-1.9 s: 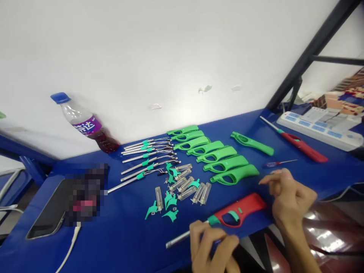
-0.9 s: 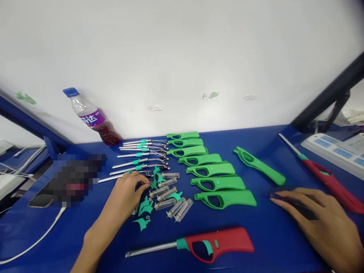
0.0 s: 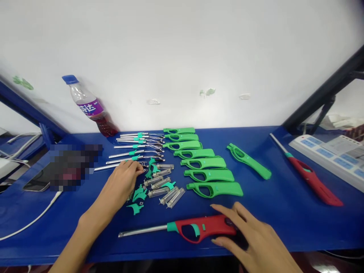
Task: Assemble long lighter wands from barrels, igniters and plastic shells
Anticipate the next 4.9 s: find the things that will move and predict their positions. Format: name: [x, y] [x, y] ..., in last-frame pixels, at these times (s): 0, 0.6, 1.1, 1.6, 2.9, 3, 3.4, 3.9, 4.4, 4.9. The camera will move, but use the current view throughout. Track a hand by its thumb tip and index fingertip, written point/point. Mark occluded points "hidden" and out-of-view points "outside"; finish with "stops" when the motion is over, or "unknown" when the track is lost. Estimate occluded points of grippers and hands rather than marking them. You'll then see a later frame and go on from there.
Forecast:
red long lighter with green trigger: [183, 224] [179, 217] [176, 218] stops
small screwdriver with translucent purple handle: [232, 224] [225, 220] hidden hidden hidden hidden hidden outside [324, 244] [315, 242]
tiny metal screw: hidden hidden hidden hidden hidden hidden hidden [227, 225] [234, 214] [234, 216]
left hand: [144, 173]/[141, 169] [139, 173]/[144, 172] [171, 218]/[172, 220] [229, 244]/[224, 245] [219, 267]/[217, 253] [221, 266]/[218, 252] [225, 251]/[221, 242] [229, 223]/[228, 225] [239, 213]/[229, 214] [237, 215]/[230, 218]
right hand: [217, 231]/[214, 208] [210, 215]/[213, 219] [318, 227]/[305, 265] outside unknown

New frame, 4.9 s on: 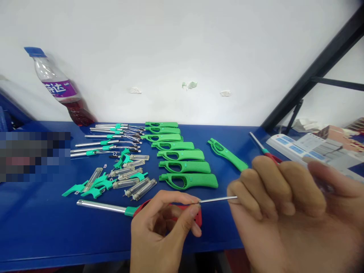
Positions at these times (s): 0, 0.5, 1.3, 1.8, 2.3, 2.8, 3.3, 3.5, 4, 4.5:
small screwdriver with translucent purple handle: [259, 195] [260, 196] [255, 196] [255, 198] [247, 194] [213, 186] [217, 189] [213, 188] [211, 188] [211, 198]
left hand: [200, 200]/[194, 205] [197, 197]/[191, 205] [200, 196]/[192, 202] [197, 195]/[190, 206] [193, 206]/[201, 198] [192, 211]/[202, 203] [194, 209]/[203, 213] [194, 209]/[203, 214] [190, 206]/[199, 215] [189, 212]/[200, 219]
right hand: [315, 162]/[318, 221] [317, 162]/[321, 224] [309, 163]/[311, 221] [313, 165]/[311, 223] [294, 152]/[304, 217] [208, 157]/[207, 200] [214, 163]/[206, 198] [211, 161]/[204, 198] [212, 161]/[202, 199] [205, 174]/[208, 211]

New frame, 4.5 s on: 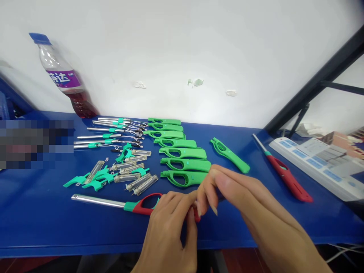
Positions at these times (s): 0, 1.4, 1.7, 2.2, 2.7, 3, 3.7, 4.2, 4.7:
small screwdriver with translucent purple handle: [217, 196] [218, 193] [220, 197] [216, 189] [214, 193] [210, 210] [204, 204] [208, 206] [207, 199]
left hand: [190, 209]/[201, 216] [191, 208]/[201, 210] [190, 206]/[201, 211] [193, 210]/[202, 210] [191, 208]/[203, 210] [187, 209]/[201, 215] [187, 208]/[202, 210] [187, 211]/[199, 212] [185, 207]/[197, 207]
right hand: [212, 172]/[213, 209] [208, 171]/[233, 200] [208, 174]/[235, 203] [206, 160]/[215, 198] [186, 186]/[182, 201] [214, 192]/[202, 211] [205, 195]/[199, 205] [211, 205]/[213, 199] [203, 190]/[212, 192]

